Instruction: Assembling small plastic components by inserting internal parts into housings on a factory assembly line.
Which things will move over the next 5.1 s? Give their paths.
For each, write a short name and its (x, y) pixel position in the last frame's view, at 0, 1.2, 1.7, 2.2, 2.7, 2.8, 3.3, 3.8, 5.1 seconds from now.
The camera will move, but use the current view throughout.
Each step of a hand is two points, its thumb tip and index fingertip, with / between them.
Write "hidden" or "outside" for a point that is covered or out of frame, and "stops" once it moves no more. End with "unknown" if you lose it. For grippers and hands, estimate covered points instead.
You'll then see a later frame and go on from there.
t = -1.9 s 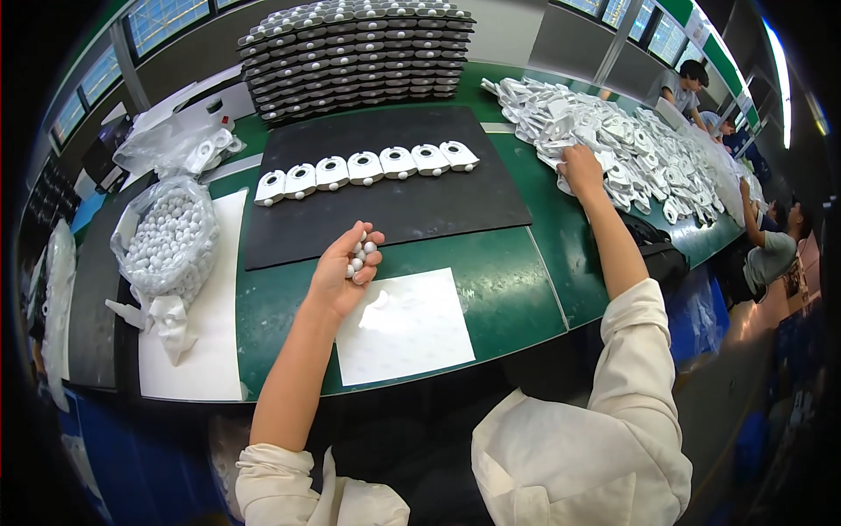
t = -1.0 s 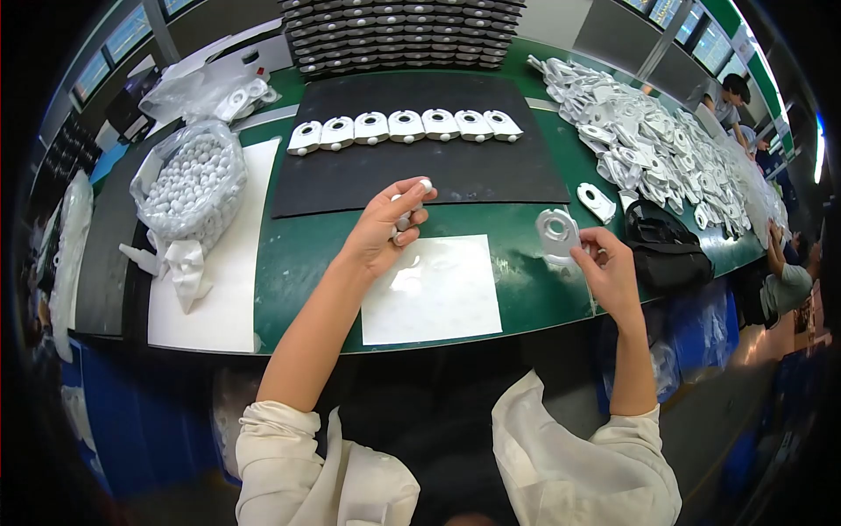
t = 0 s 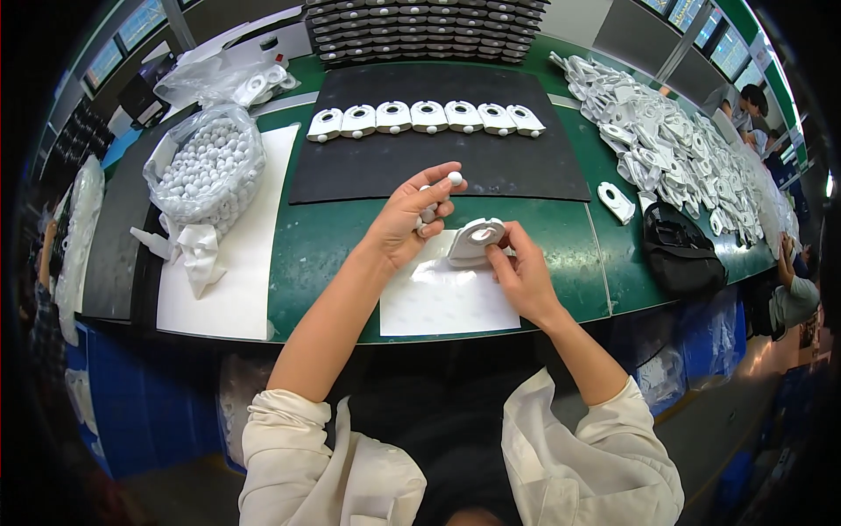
white plastic housing: (476, 242) (526, 217) (497, 207) (426, 168) (342, 208) (334, 211) (351, 221) (562, 107) (549, 125)
crumpled white tissue: (200, 258) (200, 258) (200, 258) (190, 243) (251, 275) (290, 286) (274, 311) (214, 274) (209, 284)
handful of small white balls: (427, 212) (451, 217) (431, 221) (326, 245) (226, 273) (255, 275) hidden hidden (384, 198)
left hand: (448, 178)/(456, 172) (483, 222)/(481, 222) (453, 241)/(437, 234) (223, 239)/(211, 225) (248, 239)/(245, 233) (280, 241)/(279, 234) (253, 268)/(247, 262) (221, 279)/(212, 280) (403, 176)/(410, 162)
right hand: (489, 248)/(487, 241) (525, 224)/(517, 209) (501, 216)/(490, 205) (442, 177)/(435, 153) (347, 198)/(350, 190) (336, 203)/(341, 193) (363, 218)/(345, 188) (573, 108)/(574, 100) (592, 166)/(597, 143)

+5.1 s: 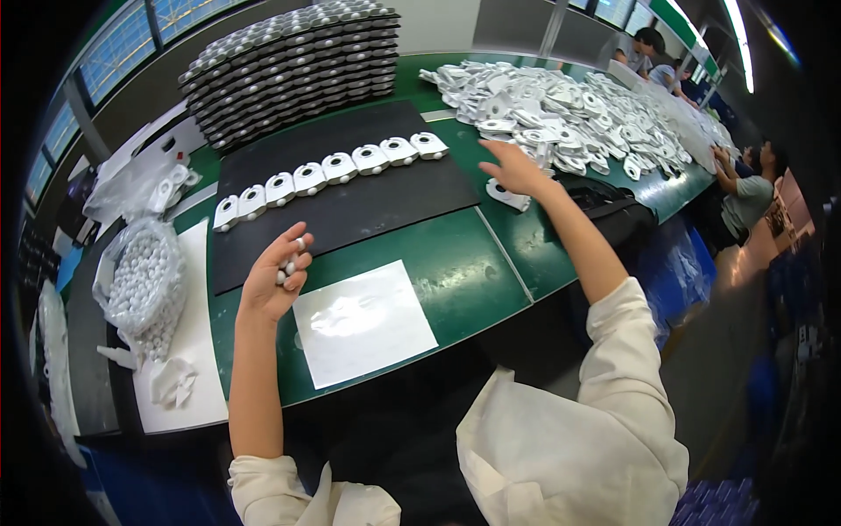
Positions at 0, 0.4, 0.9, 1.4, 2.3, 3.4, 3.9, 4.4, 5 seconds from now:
white plastic housing: (507, 196) (507, 196) (507, 196) (511, 200) (456, 259) (367, 293) (398, 252) (396, 254) (386, 255)
handful of small white balls: (288, 267) (279, 268) (281, 264) (291, 266) (300, 274) (308, 278) (324, 274) (331, 279) hidden
left hand: (296, 243)/(303, 227) (274, 232)/(289, 233) (272, 228)/(291, 231) (290, 232)/(296, 219) (303, 234)/(314, 226) (316, 239)/(328, 230) (358, 273)/(351, 258) (369, 281)/(364, 269) (365, 278)/(354, 283)
right hand: (480, 167)/(480, 143) (401, 162)/(411, 141) (433, 138)/(440, 125) (524, 205)/(522, 185) (482, 253)/(472, 232) (392, 285)/(387, 279) (413, 255)/(401, 247) (411, 256)/(399, 248) (402, 252)/(394, 250)

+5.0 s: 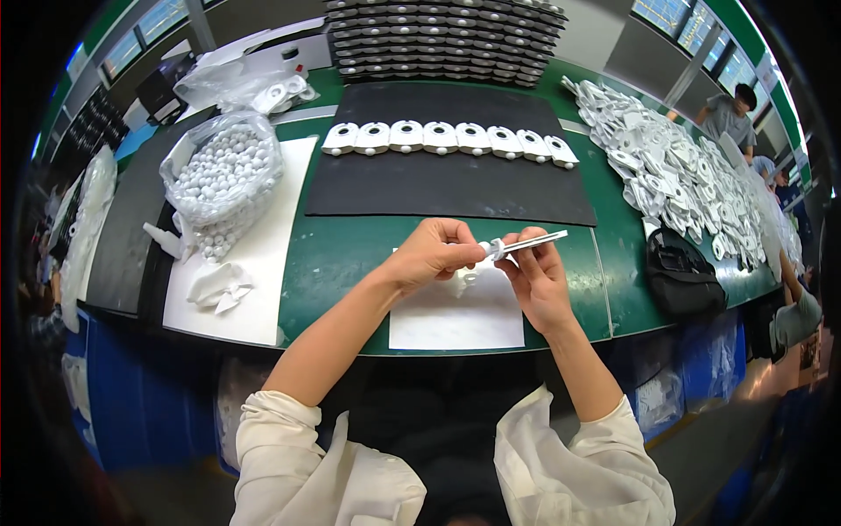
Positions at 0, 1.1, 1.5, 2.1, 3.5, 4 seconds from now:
white plastic housing: (526, 243) (336, 172) stops
white plastic housing: hidden hidden hidden (639, 206) (484, 261) (478, 271)
handful of small white balls: hidden (394, 220) (403, 223) (409, 223) (425, 237) (430, 238)
left hand: (482, 255)/(469, 256) (375, 164)/(405, 196) (412, 204)/(415, 182) (410, 178)/(429, 196) (452, 207)/(460, 199) (456, 209)/(464, 201)
right hand: (528, 245)/(520, 239) (354, 163)/(359, 157) (587, 150)/(594, 139) (653, 218)/(657, 208) (498, 268)/(496, 259) (497, 271)/(495, 264)

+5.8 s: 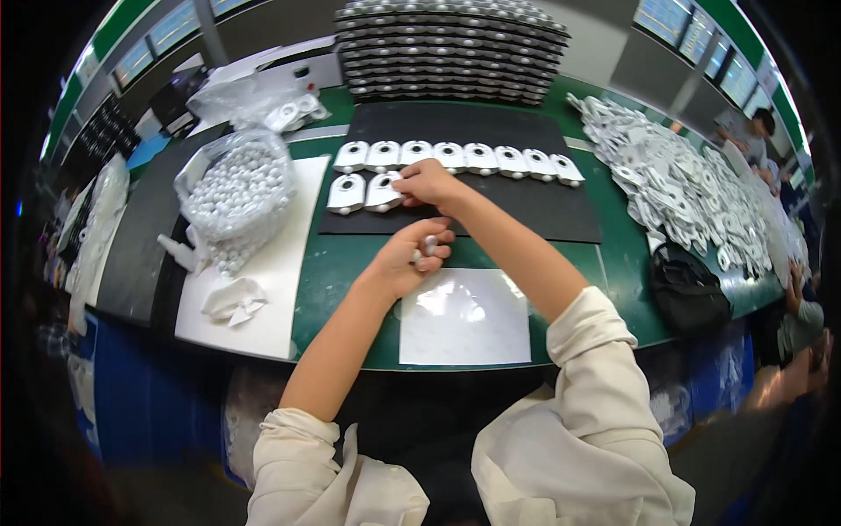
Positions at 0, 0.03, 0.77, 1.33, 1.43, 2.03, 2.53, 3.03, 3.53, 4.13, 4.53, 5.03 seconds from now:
white plastic housing: hidden hidden (650, 236) (614, 249) (604, 257) (572, 265) (500, 272) (494, 277) (513, 270) (533, 256) stops
handful of small white balls: (424, 250) (426, 249) (426, 249) (425, 243) (425, 243) (426, 248) (454, 222) (466, 228) (471, 233) (487, 261) (491, 263) hidden
left hand: (441, 224)/(449, 222) (440, 228)/(446, 222) (439, 212)/(444, 230) (433, 208)/(448, 227) (434, 207)/(448, 225) (439, 210)/(453, 225) (453, 222)/(454, 223) (460, 231)/(467, 222) (467, 238)/(473, 229) (487, 266)/(487, 258) (487, 268)/(491, 258) (489, 273)/(485, 271)
right hand: (393, 185)/(397, 182) (394, 185)/(397, 180) (642, 246)/(659, 238) (630, 238)/(613, 237) (622, 243)/(596, 239) (572, 274)/(576, 255) (512, 283)/(509, 274) (505, 284)/(504, 276) (512, 278)/(509, 267) (534, 263)/(524, 251) stops

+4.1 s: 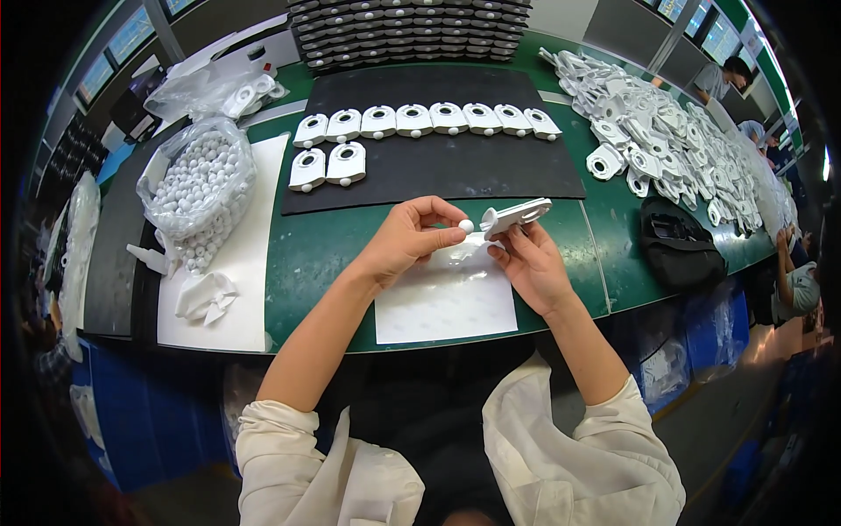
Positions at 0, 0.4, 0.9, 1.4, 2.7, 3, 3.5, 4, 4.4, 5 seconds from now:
white plastic housing: (515, 217) (513, 218) (509, 219) (450, 161) (383, 158) stops
white plastic housing: (605, 162) (605, 162) (605, 162) (605, 162) (612, 161) (518, 220) (469, 244) (460, 255) (517, 227) (502, 254)
handful of small white balls: (465, 226) (469, 228) hidden hidden (399, 215) (419, 195) (431, 189) (439, 192) (452, 214) (458, 216)
left hand: (464, 231)/(464, 222) (465, 234)/(469, 223) (468, 239)/(463, 237) (429, 194)/(431, 217) (398, 171)/(421, 193) (409, 174)/(428, 188) (424, 186)/(430, 193) (434, 195)/(442, 183) (453, 220)/(449, 210) (457, 223)/(461, 207)
right hand: (516, 225)/(505, 213) (513, 225)/(501, 215) (511, 225)/(501, 214) (460, 173)/(450, 165) (625, 174)/(625, 172) (534, 230)/(529, 220) (487, 250)/(483, 244) (483, 254)/(478, 245) (515, 237)/(507, 226) (515, 254)/(517, 249)

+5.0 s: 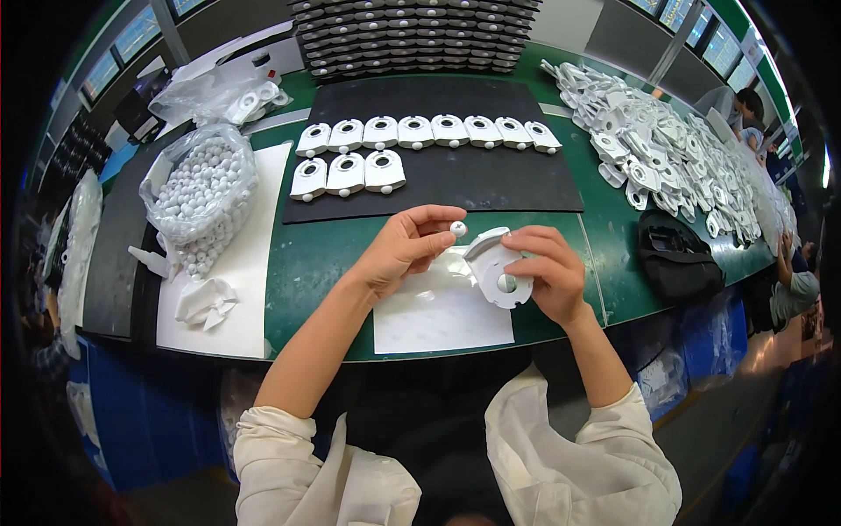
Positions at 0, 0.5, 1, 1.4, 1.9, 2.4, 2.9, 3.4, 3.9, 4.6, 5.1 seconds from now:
white plastic housing: (499, 268) (507, 222) (489, 219) (437, 167) (427, 167) stops
white plastic housing: hidden hidden hidden hidden (613, 175) (614, 179) (599, 255) (489, 253) (467, 259) (508, 236) (520, 245)
handful of small white balls: (457, 229) (461, 233) (434, 233) (415, 233) (393, 233) (406, 231) (408, 225) (431, 205) (437, 205) (447, 218) (458, 231)
left hand: (456, 236)/(460, 220) (460, 248)/(458, 228) (463, 258)/(459, 215) (417, 188)/(427, 208) (399, 202)/(408, 199) (412, 215)/(415, 200) (413, 192)/(429, 208) (430, 204)/(436, 195) (432, 206)/(438, 205) (446, 226)/(448, 212) (459, 239)/(461, 224)
right hand: (513, 268)/(515, 262) (508, 230)/(500, 215) (496, 230)/(490, 210) (455, 171)/(454, 154) (448, 163)/(448, 157) (607, 191)/(614, 173) (599, 271)/(611, 261) (508, 259)/(502, 252) (485, 262)/(481, 254) (506, 246)/(497, 233) (515, 249)/(516, 237)

